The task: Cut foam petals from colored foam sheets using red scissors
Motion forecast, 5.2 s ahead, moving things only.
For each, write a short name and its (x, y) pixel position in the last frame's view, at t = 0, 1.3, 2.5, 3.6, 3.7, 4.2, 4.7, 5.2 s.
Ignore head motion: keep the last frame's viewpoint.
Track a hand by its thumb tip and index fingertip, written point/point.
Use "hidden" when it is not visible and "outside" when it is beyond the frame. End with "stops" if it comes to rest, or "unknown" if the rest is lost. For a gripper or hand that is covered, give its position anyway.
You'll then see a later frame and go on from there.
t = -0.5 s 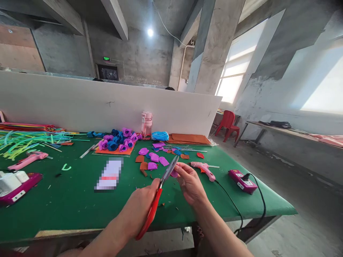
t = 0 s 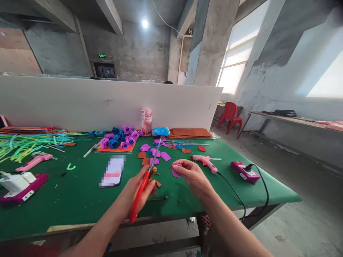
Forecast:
red and yellow scissors: (148, 175) (145, 170) (158, 140) (195, 166) (196, 165) (206, 162) (204, 160) (210, 159)
purple foam petal: (176, 172) (164, 184) hidden hidden hidden hidden hidden hidden
left hand: (157, 181)/(157, 173) (158, 179)/(153, 168) (161, 141)/(158, 140) (141, 158)/(148, 158) (143, 166)/(150, 164) (162, 244)/(178, 226) (167, 161)/(165, 157) (169, 180)/(177, 183)
right hand: (174, 166)/(173, 167) (163, 179)/(164, 183) (202, 150)/(199, 152) (195, 155)/(191, 155) (198, 154)/(194, 153) (211, 151)/(205, 150) (209, 148)/(204, 147) (217, 149)/(211, 147)

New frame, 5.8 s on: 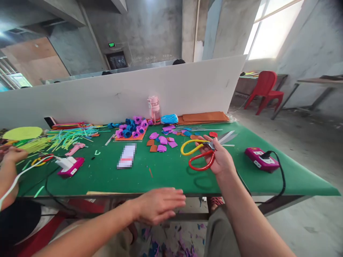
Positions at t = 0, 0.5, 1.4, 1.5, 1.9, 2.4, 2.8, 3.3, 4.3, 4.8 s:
red and yellow scissors: (206, 148) (203, 148) (184, 156) (181, 156) (156, 170) (152, 169) (155, 158) (175, 142) (182, 146) (185, 148)
left hand: (173, 212)/(188, 202) (161, 230)/(172, 198) (171, 177)/(176, 161) (173, 179)/(179, 162) (151, 175)/(157, 162) (152, 175)/(151, 164) (157, 163)/(156, 153) (177, 145)/(175, 138) (183, 149)/(185, 143) (185, 154)/(186, 145)
right hand: (213, 136)/(206, 136) (209, 138)/(202, 137) (186, 143)/(179, 144) (183, 145)/(177, 146) (171, 157)/(172, 174) (179, 160)/(177, 174) (179, 159)/(177, 175) unknown

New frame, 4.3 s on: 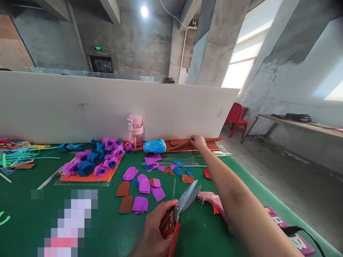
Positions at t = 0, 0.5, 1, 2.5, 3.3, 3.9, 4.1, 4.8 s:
red and yellow scissors: (176, 214) (180, 217) (181, 219) (184, 224) (186, 225) (186, 226) (185, 227) (175, 214)
red foam sheet: hidden hidden (210, 147) (202, 147) (199, 139) (203, 132) (205, 129) (227, 119)
brown foam sheets: (192, 143) (192, 141) (194, 142) (193, 142) (199, 133) (202, 134) (200, 136) (201, 148)
left hand: (179, 224)/(180, 205) (180, 232)/(181, 208) (180, 234)/(183, 208) (182, 242)/(187, 212) (185, 239)/(188, 214) (186, 243)/(189, 214) (186, 242)/(189, 215) (178, 223)/(180, 203)
right hand: (189, 142)/(191, 140) (192, 149)/(188, 149) (191, 144)/(189, 146) (194, 150)/(191, 148) (195, 135)/(192, 136) (202, 126)/(199, 126) (206, 125)/(202, 123) (244, 109)/(241, 107)

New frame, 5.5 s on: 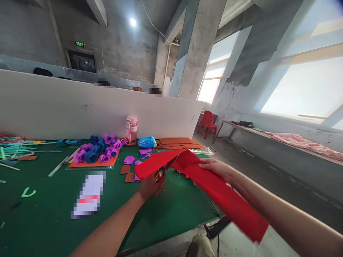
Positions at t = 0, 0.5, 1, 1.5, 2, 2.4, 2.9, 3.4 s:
red and yellow scissors: (160, 173) (146, 221) (105, 253) (120, 228) (125, 208) (124, 217) stops
red foam sheet: (201, 173) (184, 251) outside outside (176, 247) (174, 246) (176, 240) (176, 241)
left hand: (165, 175)/(166, 169) (146, 224)/(150, 216) outside/(99, 249) (120, 230)/(115, 230) (127, 213)/(122, 210) (153, 248)/outside outside outside
right hand: (198, 167)/(193, 164) (184, 227)/(181, 219) (189, 256)/(185, 255) outside outside outside outside (189, 253)/outside

